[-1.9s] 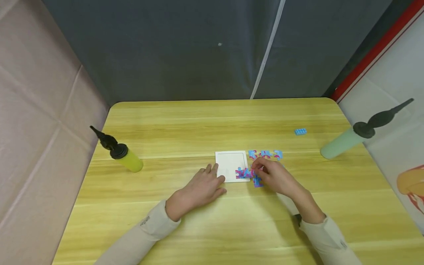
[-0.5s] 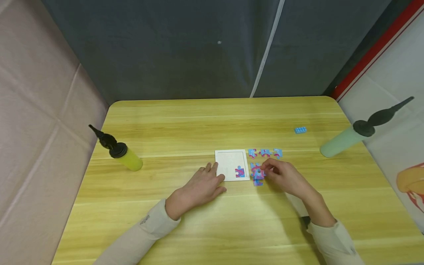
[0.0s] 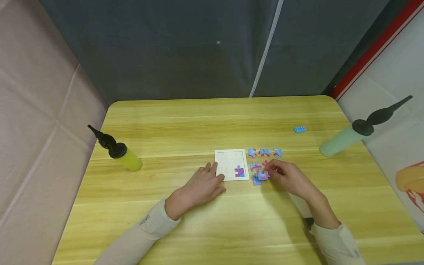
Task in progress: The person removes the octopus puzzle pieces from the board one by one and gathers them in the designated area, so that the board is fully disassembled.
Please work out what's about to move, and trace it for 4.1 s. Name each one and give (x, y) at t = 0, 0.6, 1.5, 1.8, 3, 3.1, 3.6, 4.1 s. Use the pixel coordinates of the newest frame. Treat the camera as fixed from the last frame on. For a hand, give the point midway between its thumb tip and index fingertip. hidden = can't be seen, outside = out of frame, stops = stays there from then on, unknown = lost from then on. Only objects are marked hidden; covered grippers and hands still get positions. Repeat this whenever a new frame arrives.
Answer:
right hand: (268, 174) (274, 176) (275, 177) (272, 176) (246, 170) (245, 171) (242, 173) (242, 172)

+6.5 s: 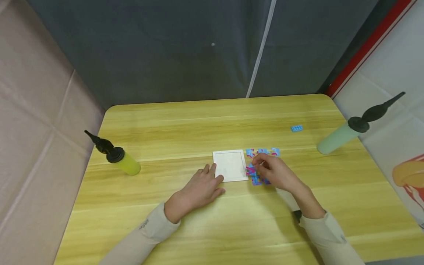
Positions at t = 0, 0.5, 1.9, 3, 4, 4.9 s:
pink and blue corner puzzle piece: (250, 170) (254, 171) (263, 175) (271, 176) (280, 178) (282, 179)
right hand: (256, 168) (259, 169) (269, 171) (277, 172) (285, 174) (285, 175)

